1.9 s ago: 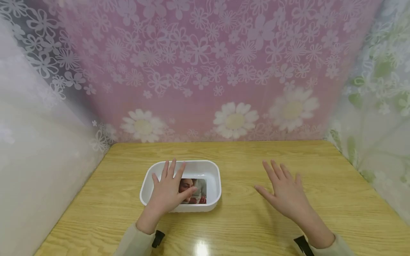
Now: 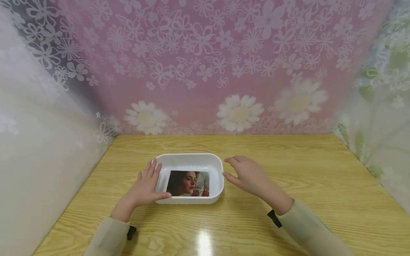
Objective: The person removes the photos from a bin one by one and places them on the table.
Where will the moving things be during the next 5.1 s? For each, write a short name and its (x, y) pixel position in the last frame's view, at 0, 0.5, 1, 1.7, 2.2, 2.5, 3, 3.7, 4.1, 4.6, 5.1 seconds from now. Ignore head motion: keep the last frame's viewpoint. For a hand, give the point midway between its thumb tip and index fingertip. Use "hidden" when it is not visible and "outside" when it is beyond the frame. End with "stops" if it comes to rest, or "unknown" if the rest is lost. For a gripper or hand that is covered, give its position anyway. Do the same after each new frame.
photo of a close-up of faces: (188, 183) (188, 183) (188, 183) (187, 183) (187, 181) (187, 181) (187, 180) (204, 147) (231, 137) (240, 147) (241, 155)
right hand: (228, 168) (206, 172) (200, 177) (200, 183) (201, 181) (202, 174) (201, 168) (226, 150) (250, 145) (257, 153) (258, 164)

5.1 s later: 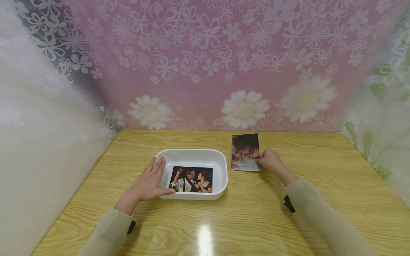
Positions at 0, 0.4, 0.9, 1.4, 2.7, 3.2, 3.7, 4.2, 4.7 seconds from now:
right hand: (263, 162) (262, 166) (259, 166) (259, 166) (207, 165) (201, 178) (202, 182) stops

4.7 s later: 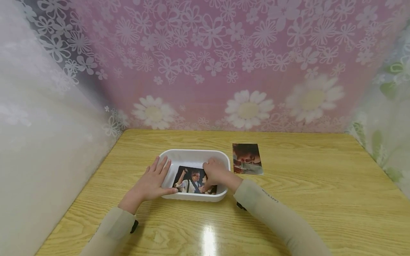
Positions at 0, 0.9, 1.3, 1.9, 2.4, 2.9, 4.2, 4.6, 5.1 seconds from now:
photo of a dancing couple: (195, 180) (196, 176) (199, 175) (211, 150) (251, 145) (281, 151) (286, 160) stops
right hand: (208, 181) (205, 172) (209, 162) (229, 145) (269, 144) (298, 151) (300, 167) (299, 166) (288, 157)

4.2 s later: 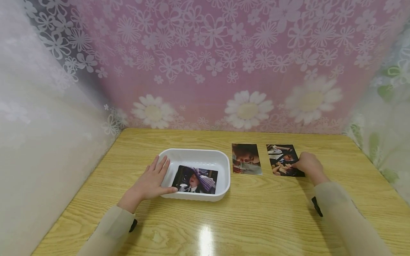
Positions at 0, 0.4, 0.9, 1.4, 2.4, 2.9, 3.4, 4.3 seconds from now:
right hand: (299, 167) (298, 167) (288, 158) (258, 162) (210, 171) (206, 179) (207, 179) (205, 176)

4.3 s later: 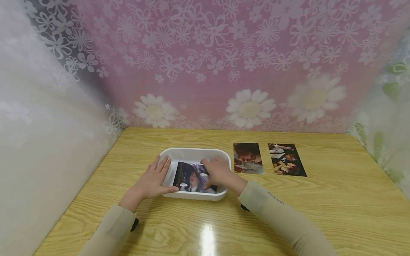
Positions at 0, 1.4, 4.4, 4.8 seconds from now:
photo of a woman in a purple hat: (195, 177) (196, 168) hidden hidden
right hand: (207, 175) (214, 156) unknown

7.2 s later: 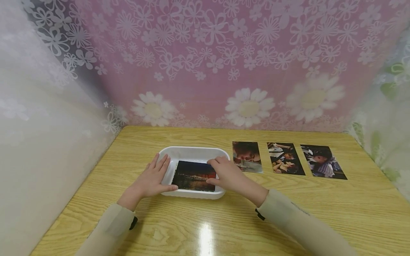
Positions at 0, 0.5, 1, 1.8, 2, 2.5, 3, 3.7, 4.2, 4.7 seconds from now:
dark photo of a ship at night: (194, 176) (194, 176) (194, 175) (194, 173) (195, 173) (194, 175) (196, 168) (245, 153) (256, 180) (256, 193)
right hand: (211, 172) (207, 177) (207, 177) (207, 173) (207, 170) (206, 163) (217, 156) (268, 159) (277, 189) (276, 200)

